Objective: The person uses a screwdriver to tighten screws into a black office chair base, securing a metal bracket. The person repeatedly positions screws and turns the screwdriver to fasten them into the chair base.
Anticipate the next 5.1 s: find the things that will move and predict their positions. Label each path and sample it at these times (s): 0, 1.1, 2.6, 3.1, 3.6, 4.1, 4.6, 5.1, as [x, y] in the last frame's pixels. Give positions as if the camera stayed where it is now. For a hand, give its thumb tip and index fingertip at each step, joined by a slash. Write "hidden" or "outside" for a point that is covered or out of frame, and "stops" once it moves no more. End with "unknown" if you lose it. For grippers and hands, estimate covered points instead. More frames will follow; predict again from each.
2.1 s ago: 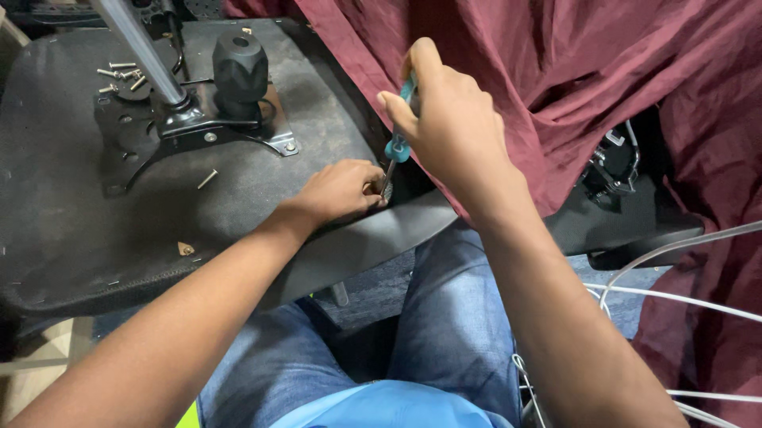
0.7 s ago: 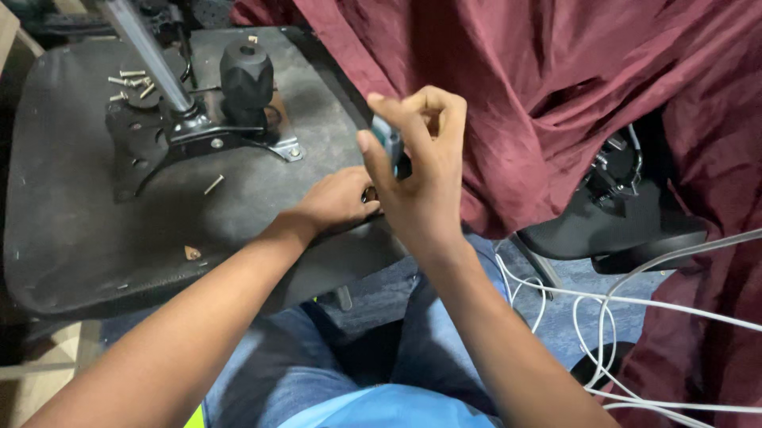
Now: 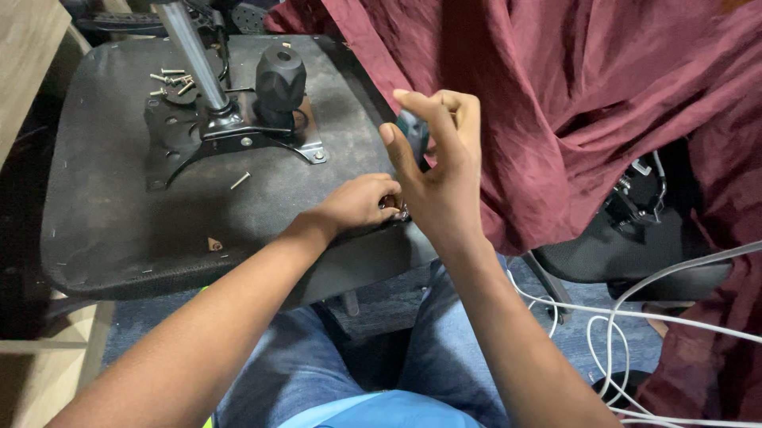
teal and grey screwdriver: [411, 140] [411, 148] [418, 153] [426, 151] [435, 157] [436, 152] [408, 137] [420, 143]
right hand: [392, 132]/[405, 97] [402, 140]/[408, 105] [420, 134]/[422, 100] [419, 136]/[427, 104] [423, 124]/[431, 127] [422, 120]/[455, 115] [384, 139]/[397, 123] [412, 132]/[415, 92]

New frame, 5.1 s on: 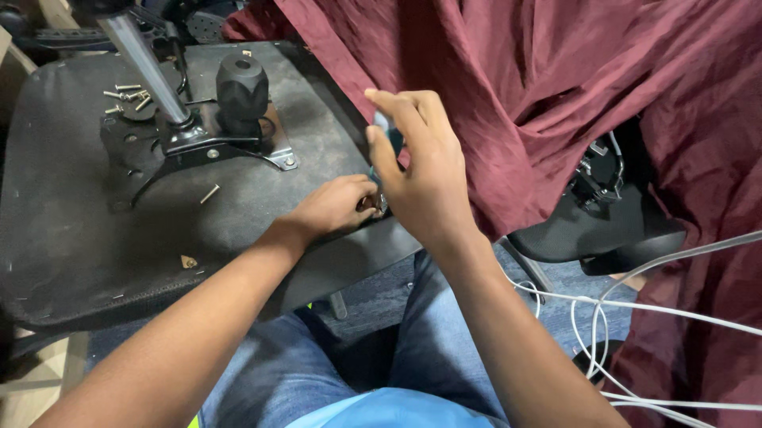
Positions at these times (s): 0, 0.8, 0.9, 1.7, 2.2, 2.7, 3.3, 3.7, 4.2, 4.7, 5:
teal and grey screwdriver: [383, 145] [380, 139] [376, 140] [390, 140] [383, 140] [387, 147] [391, 146] [364, 135] [394, 131] [401, 130] [391, 133]
left hand: [376, 214]/[372, 206] [380, 214]/[372, 205] [379, 213]/[374, 206] [374, 214]/[377, 204] [375, 214]/[375, 205] [375, 215]/[378, 204] [404, 189]/[406, 148] [397, 149]/[359, 130] [387, 152]/[373, 131] [394, 149]/[392, 119] [387, 155]/[380, 132]
right hand: [374, 135]/[373, 95] [368, 136]/[369, 86] [380, 141]/[372, 89] [369, 140]/[396, 90] [369, 138]/[383, 98] [391, 118]/[389, 87] [381, 134]/[388, 105] [352, 148]/[359, 92] [368, 123]/[387, 89] [398, 108]/[410, 77] [372, 133]/[386, 90]

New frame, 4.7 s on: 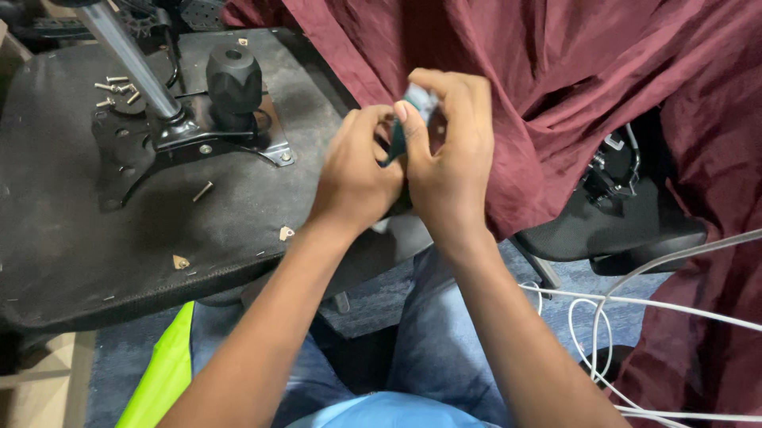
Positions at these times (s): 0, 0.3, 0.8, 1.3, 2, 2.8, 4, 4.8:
teal and grey screwdriver: [405, 125] [395, 129] [385, 128] [401, 129] [386, 140] [388, 138] [405, 136] [389, 142]
left hand: [398, 145]/[396, 113] [391, 151]/[383, 127] [383, 160]/[389, 114] [388, 171]/[380, 143] [394, 168]/[382, 136] [390, 175]/[387, 143] [395, 173]/[398, 114] [378, 171]/[388, 108]
right hand: [402, 102]/[415, 68] [374, 130]/[389, 83] [395, 107]/[382, 76] [379, 114]/[395, 84] [393, 147]/[380, 93] [388, 139]/[390, 87] [387, 136]/[404, 74] [405, 161]/[376, 99]

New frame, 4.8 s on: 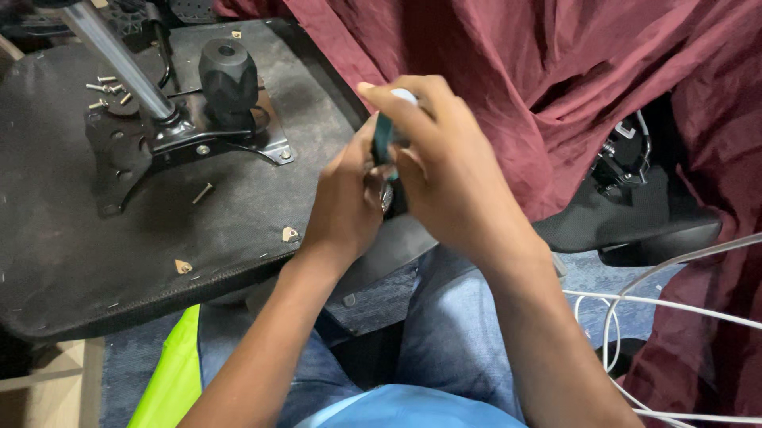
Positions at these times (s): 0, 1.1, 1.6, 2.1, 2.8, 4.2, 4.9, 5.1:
teal and grey screwdriver: [386, 140] [379, 138] [388, 139] [386, 143] [383, 153] [377, 159] [374, 157] [384, 153]
left hand: [376, 169]/[384, 104] [385, 167]/[376, 105] [385, 176]/[378, 141] [388, 169]/[373, 122] [408, 171]/[357, 102] [395, 179]/[393, 123] [400, 171]/[380, 121] [399, 171]/[381, 131]
right hand: [402, 160]/[369, 97] [386, 134]/[380, 80] [371, 142]/[372, 102] [376, 142]/[371, 97] [361, 153]/[356, 102] [387, 153]/[377, 114] [385, 153]/[370, 113] [372, 159]/[372, 120]

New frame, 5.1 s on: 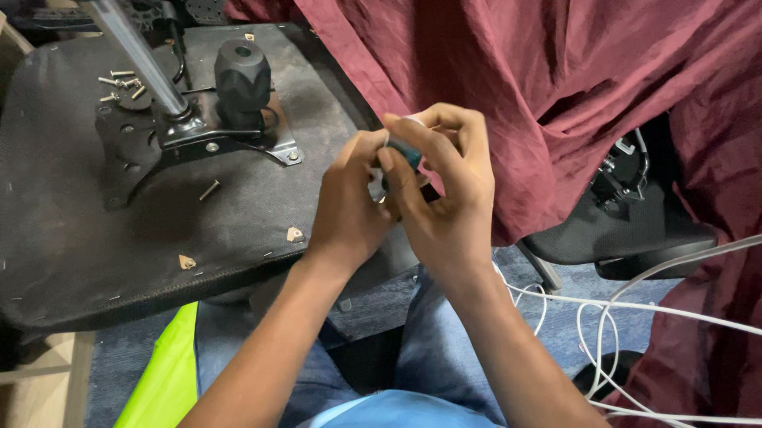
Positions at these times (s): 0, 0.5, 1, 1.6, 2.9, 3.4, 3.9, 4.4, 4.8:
teal and grey screwdriver: [399, 156] [398, 162] [402, 165] [406, 155] [406, 157] [411, 178] [395, 154] [407, 152] [405, 143]
left hand: [411, 175]/[396, 135] [412, 178]/[398, 153] [417, 192]/[412, 137] [410, 206]/[388, 192] [410, 204]/[392, 202] [403, 202]/[399, 203] [391, 200]/[376, 202] [397, 201]/[392, 187] [389, 171]/[391, 136]
right hand: [388, 161]/[392, 123] [386, 162]/[389, 123] [417, 143]/[415, 110] [403, 145]/[410, 108] [388, 141]/[392, 100] [418, 117]/[414, 94] [375, 162]/[391, 101] [391, 157]/[410, 112] [409, 157]/[407, 103]

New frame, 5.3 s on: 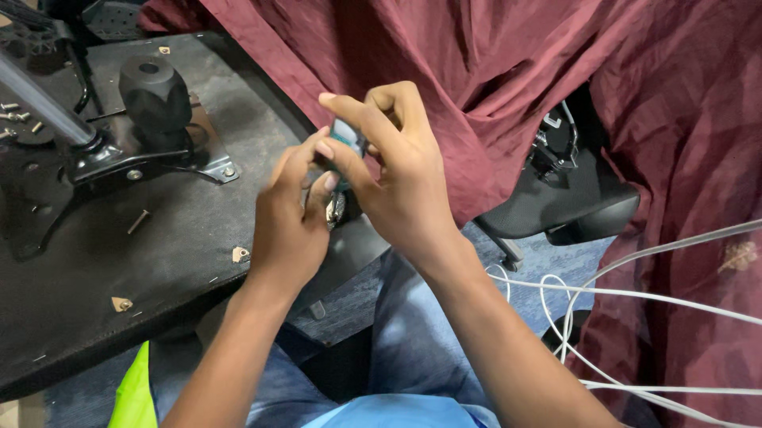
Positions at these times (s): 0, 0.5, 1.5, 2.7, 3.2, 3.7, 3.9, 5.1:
teal and grey screwdriver: [343, 152] [340, 162] [324, 164] [333, 153] [335, 144] [332, 158] [328, 159] [348, 161]
left hand: [329, 180]/[328, 133] [347, 199]/[335, 140] [328, 193]/[321, 141] [355, 201]/[332, 137] [336, 171]/[328, 123] [332, 190]/[318, 142] [354, 194]/[315, 152] [347, 202]/[342, 142]
right hand: [322, 149]/[330, 99] [322, 164]/[333, 118] [325, 185]/[306, 122] [329, 171]/[320, 105] [333, 154]/[329, 100] [316, 168]/[309, 112] [313, 172]/[303, 116] [326, 163]/[328, 135]

